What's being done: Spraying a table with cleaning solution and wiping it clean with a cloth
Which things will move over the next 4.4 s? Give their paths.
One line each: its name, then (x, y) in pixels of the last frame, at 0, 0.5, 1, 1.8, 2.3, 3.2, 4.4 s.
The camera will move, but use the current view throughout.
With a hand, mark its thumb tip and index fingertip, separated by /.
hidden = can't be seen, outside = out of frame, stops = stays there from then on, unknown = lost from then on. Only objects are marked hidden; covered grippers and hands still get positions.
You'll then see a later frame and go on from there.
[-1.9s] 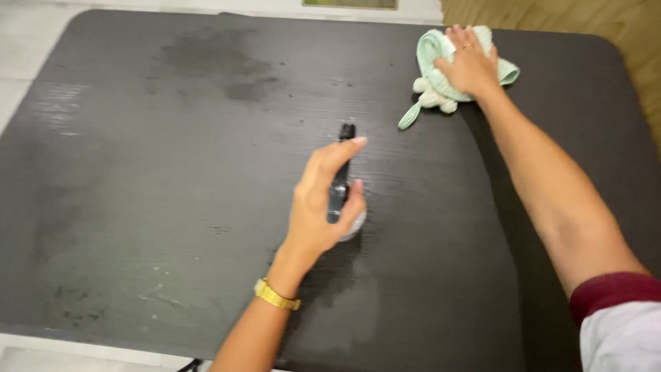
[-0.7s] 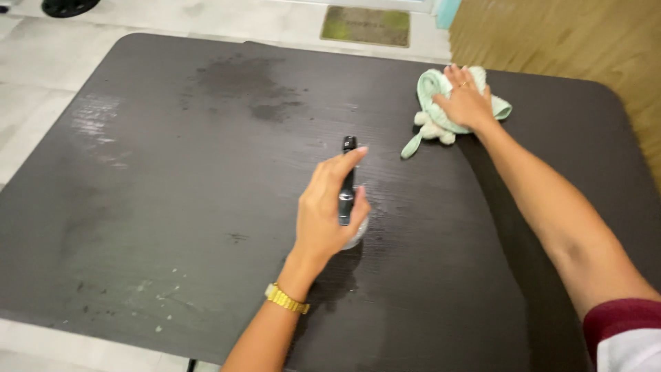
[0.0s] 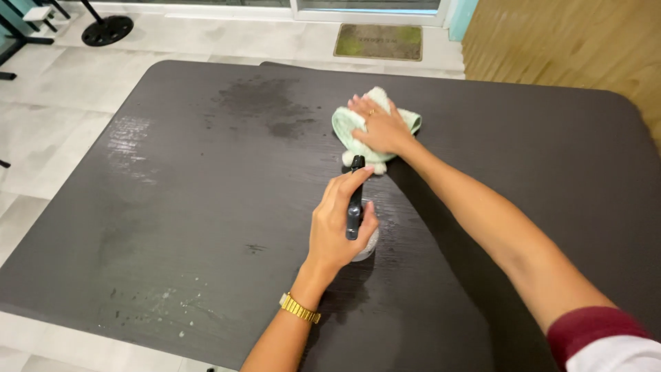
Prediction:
clear spray bottle with black trigger: (358, 219) (364, 208) (366, 202) (367, 203) (366, 204) (365, 205) (323, 164)
mint green cloth with plush flower: (372, 128) (431, 109) (375, 101) (371, 139) (371, 140) (371, 138) (395, 260)
left hand: (366, 205)/(372, 169) (371, 195)/(373, 161) (375, 190)/(375, 158) (375, 192)/(378, 157) (375, 193)/(378, 158) (375, 189)/(377, 156) (319, 139)/(306, 112)
right hand: (353, 132)/(350, 105) (409, 111)/(407, 83) (354, 99)/(354, 74) (353, 150)/(342, 121) (353, 148)/(342, 121) (353, 148)/(343, 121) (374, 278)/(349, 240)

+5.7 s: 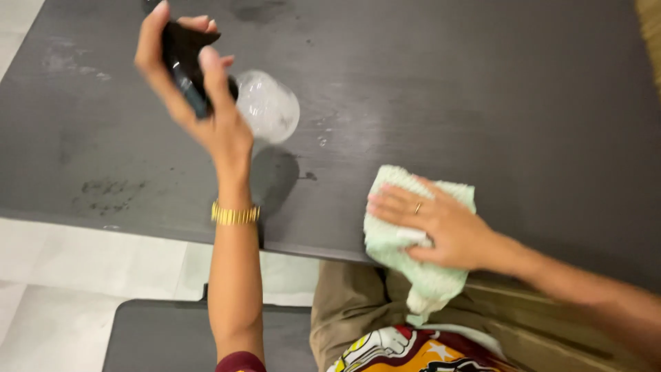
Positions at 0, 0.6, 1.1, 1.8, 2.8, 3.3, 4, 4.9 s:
clear spray bottle with black trigger: (229, 89) (215, 279) (254, 308) (266, 308) (246, 317) (269, 304) (271, 307) (173, 269)
mint green cloth with plush flower: (418, 232) (298, 208) (343, 221) (340, 220) (300, 218) (305, 223) (353, 237) (304, 187)
left hand: (202, 49)/(158, 14) (187, 256)/(190, 237) (234, 283)/(251, 272) (248, 282)/(256, 270) (221, 294)/(226, 281) (251, 281)/(255, 267) (249, 282)/(255, 269) (139, 243)/(144, 218)
right hand: (407, 251)/(371, 209) (275, 245)/(252, 186) (321, 238)/(288, 218) (343, 265)/(293, 213) (282, 235)/(249, 218) (272, 253)/(247, 229) (357, 267)/(341, 264) (285, 216)/(253, 176)

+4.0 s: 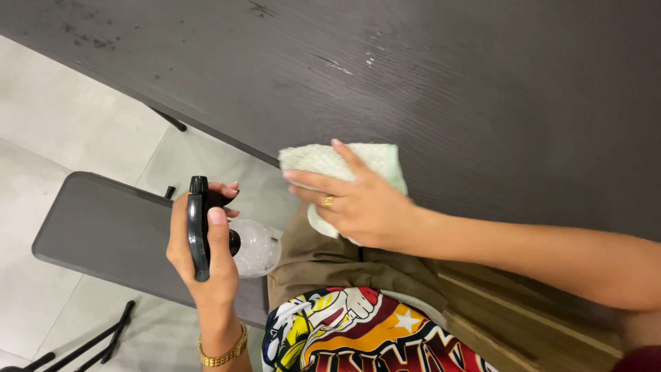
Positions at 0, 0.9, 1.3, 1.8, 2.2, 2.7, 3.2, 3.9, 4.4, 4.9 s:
clear spray bottle with black trigger: (233, 242) (94, 171) (99, 160) (148, 144) (205, 137) (175, 70) outside outside outside outside
mint green cloth with plush flower: (343, 182) (300, 107) (235, 91) (357, 194) (309, 74) (305, 33) (416, 18) outside outside outside
left hand: (211, 208)/(221, 193) (25, 114)/(50, 78) (73, 92)/(72, 70) (146, 125)/(128, 62) (209, 114)/(194, 46) (181, 42)/outside outside outside outside outside
right hand: (339, 216)/(321, 209) (269, 139)/(237, 75) (199, 121)/(175, 54) (334, 228)/(298, 177) (272, 100)/(255, 33) (272, 43)/outside (390, 18)/outside outside outside outside

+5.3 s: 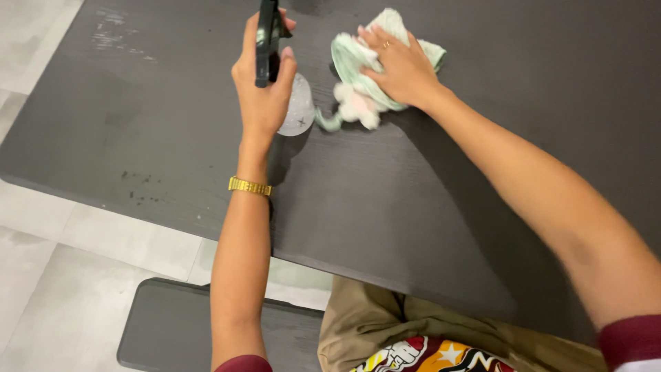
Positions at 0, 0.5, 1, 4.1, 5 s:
clear spray bottle with black trigger: (284, 77) (289, 74) (299, 77) (291, 86) (291, 88)
mint green cloth with plush flower: (384, 64) (470, 33) (398, 3) outside (429, 6)
left hand: (287, 53)/(284, 19) (291, 56)/(286, 17) (303, 63)/(300, 16) (298, 77)/(297, 35) (294, 76)/(293, 34)
right hand: (362, 68)/(359, 31) (444, 31)/outside outside outside/(323, 4) (406, 3)/outside

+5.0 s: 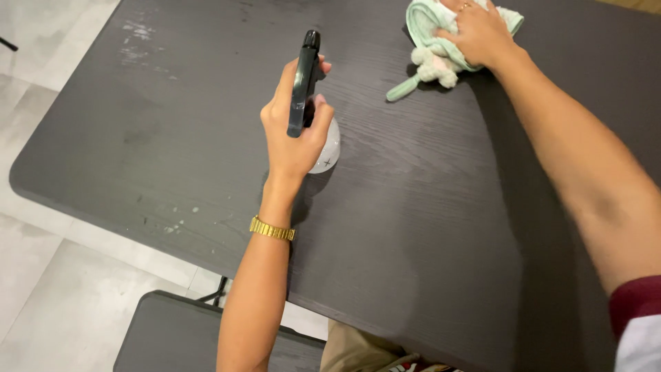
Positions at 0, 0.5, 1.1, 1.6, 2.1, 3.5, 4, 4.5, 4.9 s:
clear spray bottle with black trigger: (313, 116) (313, 123) (355, 149) (376, 149) (348, 182) (302, 233) (303, 224) (250, 223) (242, 245)
mint green cloth with plush flower: (456, 33) (363, 58) (380, 102) (419, 142) (453, 206) (420, 240) (468, 267) (470, 251) (369, 191)
left hand: (317, 104)/(320, 65) (316, 109)/(318, 72) (361, 139)/(362, 113) (385, 135)/(391, 113) (361, 162)/(359, 143) (300, 215)/(300, 198) (306, 198)/(304, 184) (249, 196)/(245, 180) (249, 216)/(267, 208)
right hand: (433, 30)/(438, 1) (342, 72)/(329, 34) (354, 118)/(338, 90) (398, 159)/(379, 123) (425, 223)/(414, 178) (395, 237)/(389, 214) (462, 283)/(429, 247) (429, 257)/(432, 205) (345, 204)/(336, 158)

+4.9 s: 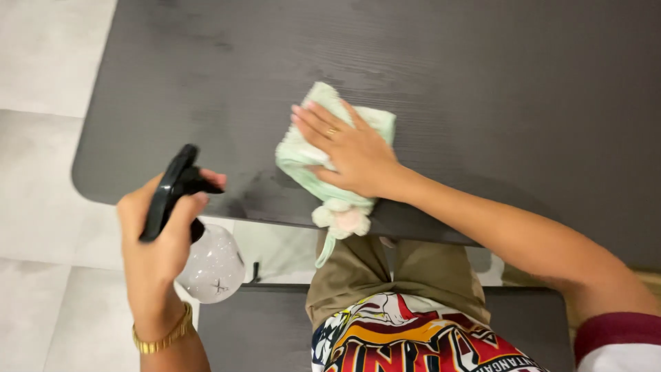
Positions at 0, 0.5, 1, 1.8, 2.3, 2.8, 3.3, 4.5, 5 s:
clear spray bottle with black trigger: (198, 232) (210, 206) (153, 87) (182, 75) (180, 76) (194, 78) (192, 73) (207, 81) hidden
mint green cloth with plush flower: (335, 150) (441, 170) (391, 66) (397, 113) (329, 217) (322, 208) (291, 201) (297, 79) hidden
left hand: (198, 199)/(219, 187) (226, 167)/(229, 171) (131, 48)/(104, 34) (141, 41)/(134, 61) (166, 55)/(157, 72) (185, 150)/(177, 163) (196, 145)/(186, 156) (209, 48)/(190, 59) unknown
right hand: (312, 169)/(292, 121) (418, 183)/(398, 135) (357, 59)/(366, 23) (363, 133)/(361, 84) (336, 269)/(278, 229) (298, 225)/(281, 211) (279, 214)/(250, 199) (272, 77)/(279, 63) unknown

